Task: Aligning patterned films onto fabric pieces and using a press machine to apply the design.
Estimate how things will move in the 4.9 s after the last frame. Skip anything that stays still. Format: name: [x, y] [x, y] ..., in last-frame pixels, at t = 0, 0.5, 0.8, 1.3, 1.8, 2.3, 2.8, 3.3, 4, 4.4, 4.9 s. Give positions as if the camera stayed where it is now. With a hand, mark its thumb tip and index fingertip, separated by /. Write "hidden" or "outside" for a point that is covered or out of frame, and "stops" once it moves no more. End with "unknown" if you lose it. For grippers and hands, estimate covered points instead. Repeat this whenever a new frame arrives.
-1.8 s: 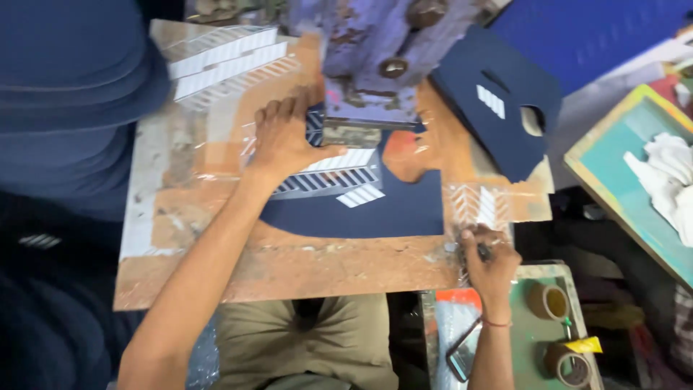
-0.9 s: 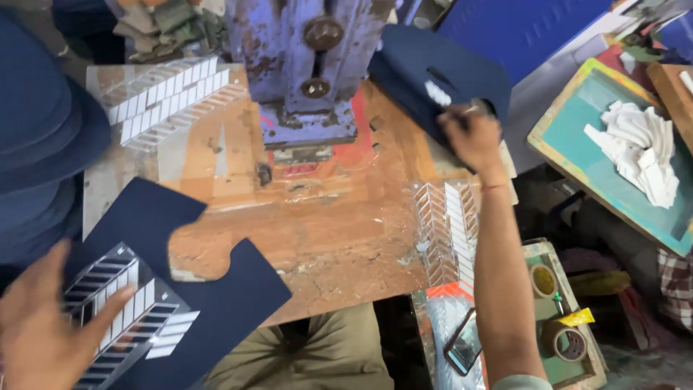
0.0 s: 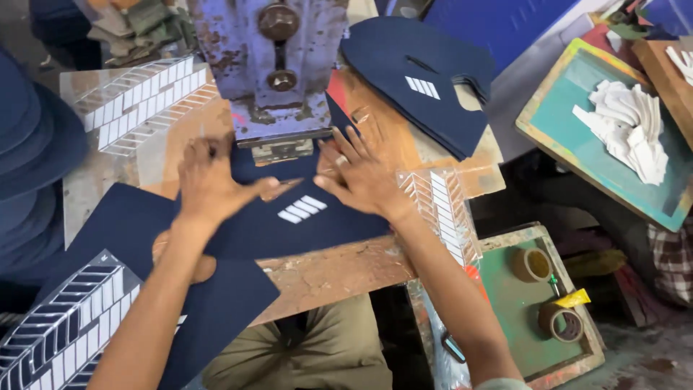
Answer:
navy fabric shoe upper: [135, 282] [135, 282] [135, 282] [135, 282] [135, 282] [135, 282] [135, 282] [135, 282] [110, 325] [80, 335] [53, 354]
navy fabric shoe upper: [292, 195] [292, 194] [292, 194] [280, 199] [282, 198] [277, 200] [282, 198] [287, 198] [249, 187] stops
clear film with white chevron pattern: [76, 330] [76, 330] [76, 330] [76, 330] [76, 330] [76, 330] [76, 330] [76, 330] [126, 354] [114, 389] [428, 181]
clear film with white chevron pattern: [439, 217] [439, 217] [440, 226] [316, 203] [325, 166] [317, 160] [316, 158] [316, 160] [278, 155] stops
left hand: [275, 189]/[230, 140] [281, 184]/[237, 149] [278, 201]/[246, 166] [271, 229]/[253, 182] [278, 223]/[251, 178] [281, 219]/[254, 176] [281, 219]/[258, 177] [282, 221]/[259, 179] [136, 309]/[112, 282] [88, 284]/[118, 281] [93, 339]/[46, 355]
right hand: [319, 186]/[323, 146] [395, 244]/[429, 206] [465, 276]/[463, 276] [370, 194]/[373, 167] [359, 142]/[362, 129] [359, 140]/[362, 126] [357, 137]/[361, 123] [358, 137]/[362, 122] [271, 245]/[268, 230] [200, 358]/[185, 348] [432, 149]/[432, 150]

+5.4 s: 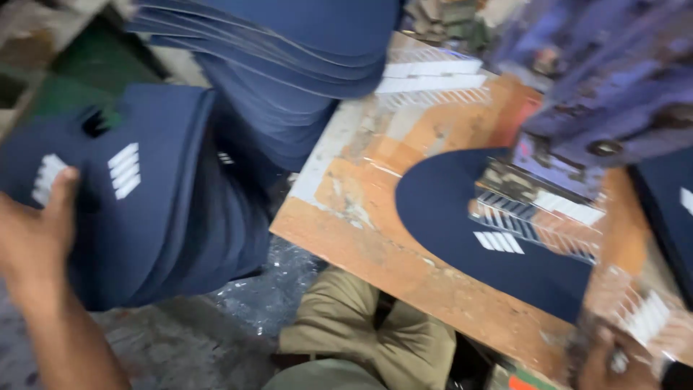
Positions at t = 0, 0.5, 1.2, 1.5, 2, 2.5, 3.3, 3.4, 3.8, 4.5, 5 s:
navy fabric shoe upper: [487, 222] [505, 256] [334, 220] [335, 234] [327, 223] stops
navy fabric shoe upper: [669, 211] [669, 211] outside outside [438, 291] [466, 236] [474, 239] [475, 237] [483, 226] [480, 241] [480, 239]
clear film with white chevron pattern: [639, 320] [615, 383] [608, 383] [608, 383] [608, 383] [608, 383] outside outside [483, 255] [529, 227] [538, 232]
clear film with white chevron pattern: [538, 217] [567, 250] [349, 202] [349, 221] [334, 208] stops
right hand: [602, 336]/[601, 333] outside/[634, 381] [681, 276]/outside outside [466, 388]/[468, 349] [530, 249]/[561, 223] outside outside [552, 269]/[569, 254] [581, 239]/[609, 221] [590, 238]/[609, 224]

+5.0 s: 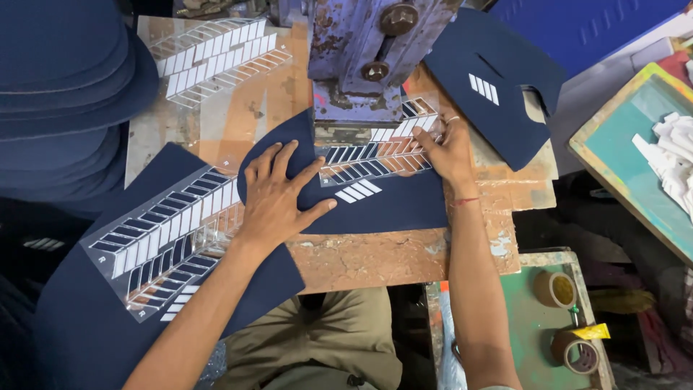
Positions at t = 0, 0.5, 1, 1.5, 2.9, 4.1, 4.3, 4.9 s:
navy fabric shoe upper: [168, 260] [168, 260] [168, 260] [204, 284] outside hidden hidden hidden
navy fabric shoe upper: [341, 179] [341, 179] [343, 177] [335, 166] [335, 166] [232, 236] [196, 252] [177, 246]
navy fabric shoe upper: [493, 81] [493, 81] [493, 81] [493, 81] hidden [508, 75] [623, 62] [354, 205]
clear film with white chevron pattern: [379, 146] [377, 145] [373, 144] [375, 133] [375, 133] [242, 202] [196, 232] [176, 226]
clear film with white chevron pattern: [165, 241] [165, 241] [165, 241] [208, 272] [437, 163] [488, 231] stops
left hand: [334, 206]/[318, 163] [333, 205]/[320, 163] [313, 206]/[302, 158] [159, 311]/[154, 274] outside [206, 232]/[143, 191] [175, 248]/[101, 189] [340, 197]/[302, 135]
right hand: [414, 131]/[421, 111] [415, 128]/[421, 110] [421, 138]/[439, 112] [395, 253]/[420, 208] [474, 190]/[480, 179] [504, 107]/[512, 95] [592, 127]/[592, 122] [388, 198]/[397, 156]

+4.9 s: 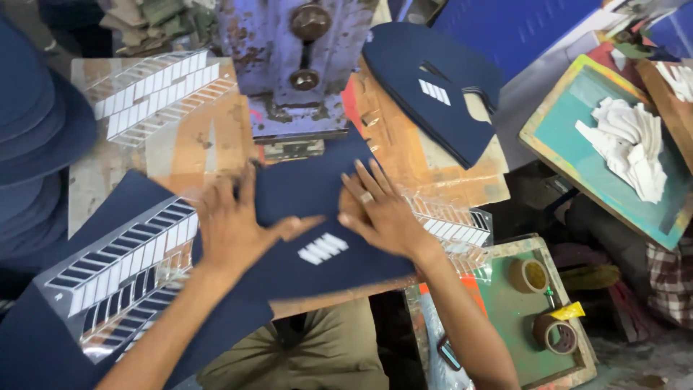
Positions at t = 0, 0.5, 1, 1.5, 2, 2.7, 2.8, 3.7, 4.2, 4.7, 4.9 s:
navy fabric shoe upper: [125, 287] [125, 287] [125, 287] [125, 287] [125, 287] [125, 287] [125, 287] [125, 287] [132, 312] [254, 266] [251, 270]
navy fabric shoe upper: [309, 227] [301, 197] [293, 199] [289, 195] [296, 197] [300, 197] [300, 198] [300, 202] [303, 196] [282, 182] [282, 182]
clear film with white chevron pattern: [119, 276] [119, 276] [119, 276] [119, 276] [119, 276] [119, 276] [119, 276] [119, 276] [125, 288] [277, 238] [257, 249]
clear film with white chevron pattern: [449, 233] [449, 233] [472, 237] [284, 211] [297, 169] [292, 172] [291, 171] [294, 177] [290, 158] stops
left hand: [295, 222]/[249, 165] [292, 184]/[242, 134] [277, 227]/[255, 179] [277, 227]/[247, 173] [278, 217]/[248, 169] [276, 214]/[245, 166] [276, 214]/[245, 165] [275, 216]/[248, 169] [77, 311]/[45, 305] [222, 228]/[227, 237] [229, 211]/[235, 224]
right hand: [343, 216]/[347, 174] [341, 187]/[353, 151] [509, 241]/[519, 244] [333, 194]/[331, 179] [345, 154]/[350, 140] [345, 156]/[350, 138] [343, 155]/[352, 137] [343, 156]/[351, 135] [392, 222]/[395, 209] [314, 227]/[329, 177] [314, 254]/[309, 240]

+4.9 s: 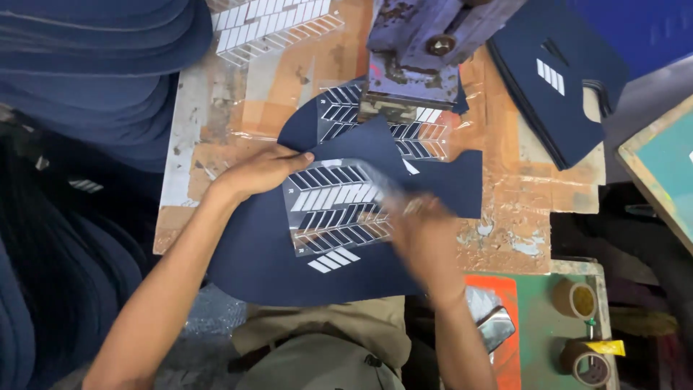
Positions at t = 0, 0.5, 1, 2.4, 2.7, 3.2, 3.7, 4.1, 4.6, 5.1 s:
navy fabric shoe upper: [319, 222] [310, 237] hidden hidden hidden hidden hidden hidden hidden hidden
navy fabric shoe upper: [395, 146] [395, 146] [395, 146] [207, 217] [203, 210] stops
navy fabric shoe upper: [554, 70] [554, 70] hidden [583, 82] [586, 128] [398, 179] [398, 166] [402, 169] [391, 159] [393, 164]
clear film with white chevron pattern: [338, 206] [478, 212] [472, 184] [538, 235] [538, 235] [538, 235] [538, 235] [610, 267] [339, 174] [398, 129]
clear film with white chevron pattern: [384, 121] [384, 121] [384, 121] [186, 206] [169, 197] stops
left hand: [313, 158]/[311, 172] [284, 226]/[291, 185] unknown
right hand: [385, 226]/[384, 210] [514, 224]/[520, 221] [487, 189]/[496, 176] [582, 113]/[589, 113] [544, 219]/[542, 192] [437, 180]/[455, 140] [474, 188]/[506, 154] [652, 289]/[657, 288] [410, 175]/[411, 163] [457, 130]/[457, 119]

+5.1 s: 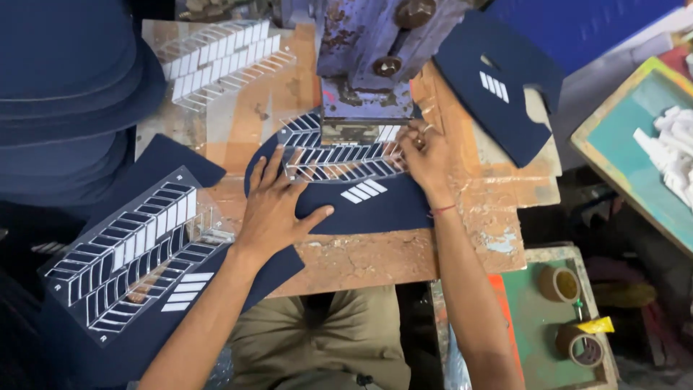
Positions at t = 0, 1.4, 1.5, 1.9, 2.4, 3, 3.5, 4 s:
navy fabric shoe upper: [162, 265] [162, 265] [162, 265] [177, 267] [289, 262] [310, 255] outside hidden
clear film with white chevron pattern: [135, 251] [135, 251] [135, 251] [145, 243] [277, 260] [308, 388] [428, 171] [441, 200]
left hand: [329, 211]/[310, 166] [319, 202]/[302, 162] [318, 202]/[303, 162] [187, 211]/[148, 165] [264, 248]/[267, 230] [291, 197]/[284, 209] outside [260, 176]/[191, 112]
right hand: [403, 139]/[401, 129] [398, 132]/[398, 119] [398, 133]/[398, 119] [427, 182]/[435, 165] [338, 249]/[362, 182] [367, 371]/[357, 367] [454, 162]/[455, 161] [503, 204]/[504, 192]

